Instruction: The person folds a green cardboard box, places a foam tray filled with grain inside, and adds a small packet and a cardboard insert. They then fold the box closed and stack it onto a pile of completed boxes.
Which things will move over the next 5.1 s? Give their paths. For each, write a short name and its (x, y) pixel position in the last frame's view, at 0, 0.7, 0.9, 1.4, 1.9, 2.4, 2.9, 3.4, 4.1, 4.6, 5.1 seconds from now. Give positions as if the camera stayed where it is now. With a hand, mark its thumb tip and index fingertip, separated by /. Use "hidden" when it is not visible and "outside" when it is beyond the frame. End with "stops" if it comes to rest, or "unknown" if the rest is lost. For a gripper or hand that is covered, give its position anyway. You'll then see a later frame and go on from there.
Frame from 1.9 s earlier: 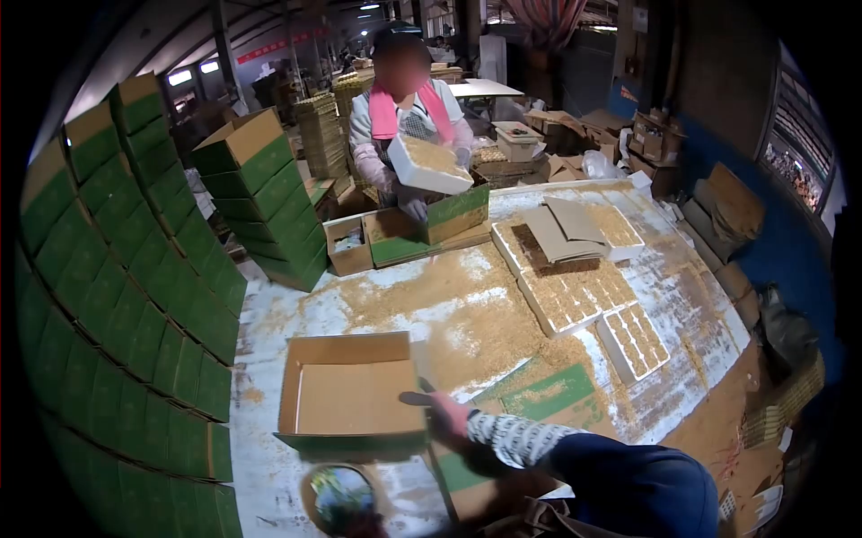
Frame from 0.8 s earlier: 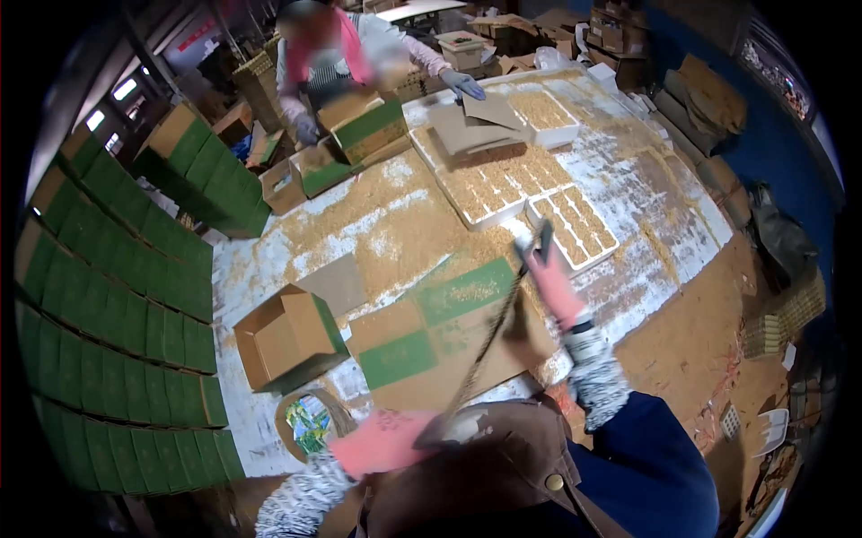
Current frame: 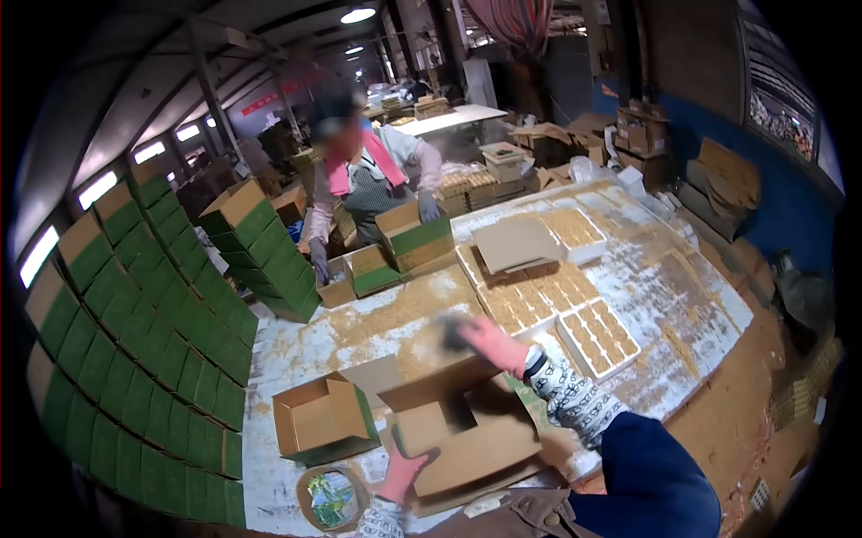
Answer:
green cardboard box: (461, 430) (446, 437) (461, 434) (466, 437) (480, 431) (482, 432) (480, 449) (480, 449) (480, 449) (472, 433) (478, 352)
white foam tray of grain: (597, 338) (597, 338) (596, 339) (583, 322) (464, 411) (445, 440) (450, 443) (450, 443) hidden hidden hidden
cardboard insert sheet: (377, 379) (377, 379) (377, 379) (377, 379) (377, 379) (377, 379) (371, 370) (448, 320) (447, 439) (460, 427) (470, 357)
small printed packet: hidden hidden hidden hidden hidden hidden (322, 493) (306, 455) hidden hidden hidden
left hand: (428, 458)/(398, 429) (382, 436)/(374, 421) (403, 431)/(393, 422) (401, 428)/(399, 423) (400, 437)/(396, 431) (365, 454)/(360, 444) (348, 501)/(325, 490) (324, 457)/(308, 451) (399, 467)/(385, 452) (418, 455)/(417, 445) (286, 429)/(292, 422)
right hand: (462, 369)/(450, 351) (537, 445)/(534, 416) (619, 363)/(636, 366) (610, 333)/(617, 324) (492, 395)/(493, 380) (452, 412)/(452, 394) (387, 407)/(371, 378) (459, 325)/(448, 304) (506, 399)/(496, 380) (507, 412)/(504, 400) (500, 350)/(484, 351)

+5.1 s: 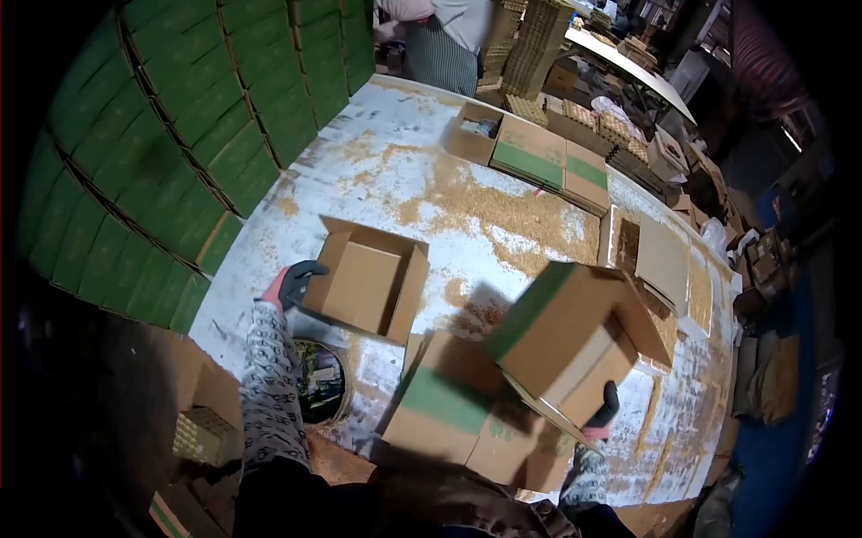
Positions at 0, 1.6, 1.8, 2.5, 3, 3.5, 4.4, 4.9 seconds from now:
green cardboard box: (364, 280) (412, 302) stops
green cardboard box: (576, 347) (419, 241) stops
green cardboard box: (471, 410) hidden (517, 456) (544, 448) (525, 451) (527, 442) (522, 431) (529, 431)
white foam tray of grain: (622, 326) (622, 326) (622, 326) (622, 326) (622, 326) (622, 326) (637, 350) (548, 425)
cardboard insert sheet: (582, 363) (413, 241) stops

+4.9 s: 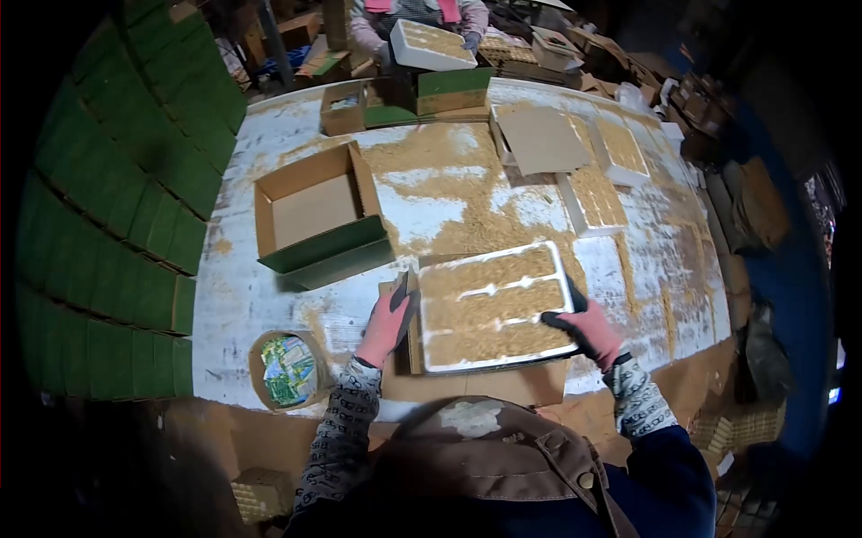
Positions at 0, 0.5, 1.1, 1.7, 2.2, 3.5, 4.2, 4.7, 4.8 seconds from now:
green cardboard box: (485, 323) (468, 331) (462, 333) (462, 333) hidden (459, 161) (312, 186) stops
green cardboard box: (485, 386) (485, 386) (485, 386) (485, 386) (485, 386) (485, 386) (485, 386) (559, 353) (573, 347)
white foam tray of grain: (493, 307) (463, 339) (463, 339) (463, 339) hidden hidden hidden hidden hidden
cardboard insert sheet: (541, 137) (541, 137) (545, 155) (535, 216) (464, 334) (475, 174) (310, 184) stops
stack of cardboard sheets: (541, 143) (541, 143) (545, 157) (504, 221) stops
left hand: (408, 296)/(407, 295) (399, 339)/(388, 315) (296, 370)/(272, 359) (268, 371)/(260, 368) (412, 358)/(408, 330) (251, 275)/(252, 258) (332, 320)/(313, 306) (441, 433)/(451, 386) (467, 443)/(479, 399)
right hand: (551, 322)/(553, 293) (541, 204)/(536, 210) (540, 189)/(541, 190) (579, 221)/(580, 216) (546, 311)/(537, 289) (527, 190)/(502, 190) (507, 256)/(526, 240) (647, 315)/(650, 294) (625, 303)/(639, 285)

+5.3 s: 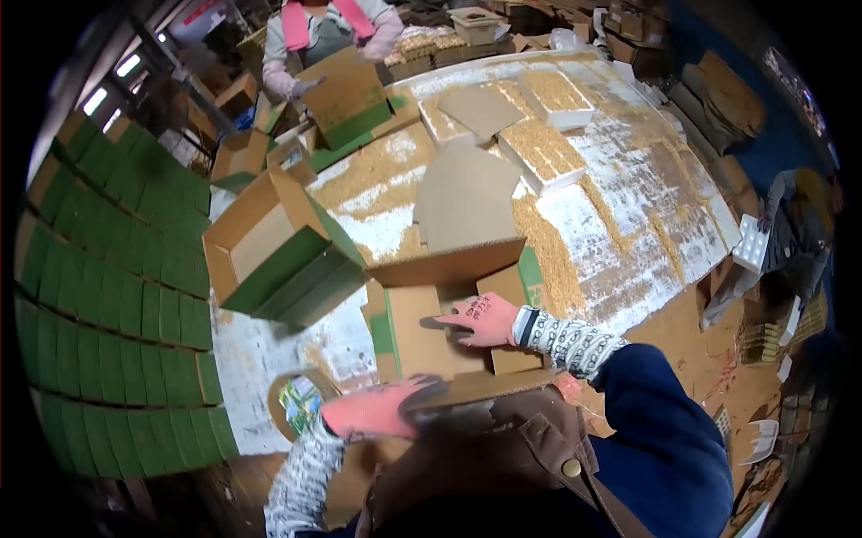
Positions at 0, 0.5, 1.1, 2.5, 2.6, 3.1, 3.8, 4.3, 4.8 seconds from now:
white foam tray of grain: (543, 153) (543, 153) (543, 153) (449, 312) (455, 319) (447, 332) (447, 332) (447, 332) hidden
cardboard insert sheet: (466, 196) (466, 196) (466, 196) (466, 196) (466, 196) (454, 218) (511, 191) (553, 207) (440, 332)
small printed packet: hidden hidden hidden hidden hidden hidden (292, 407) (282, 373) hidden
left hand: (423, 407)/(434, 354) (411, 329)/(390, 308) (381, 327)/(366, 309) (382, 327)/(367, 310) (390, 332)/(369, 309) (327, 355)/(320, 348) (294, 413)/(282, 410) (310, 397)/(296, 391) (369, 367)/(353, 346)
right hand: (465, 340)/(441, 318) (512, 295)/(540, 266) (555, 189)/(556, 202) (505, 308)/(508, 271) (506, 317)/(512, 276) (466, 248)/(455, 206) (514, 197)/(507, 174) (550, 234)/(542, 195) (475, 355)/(454, 331)

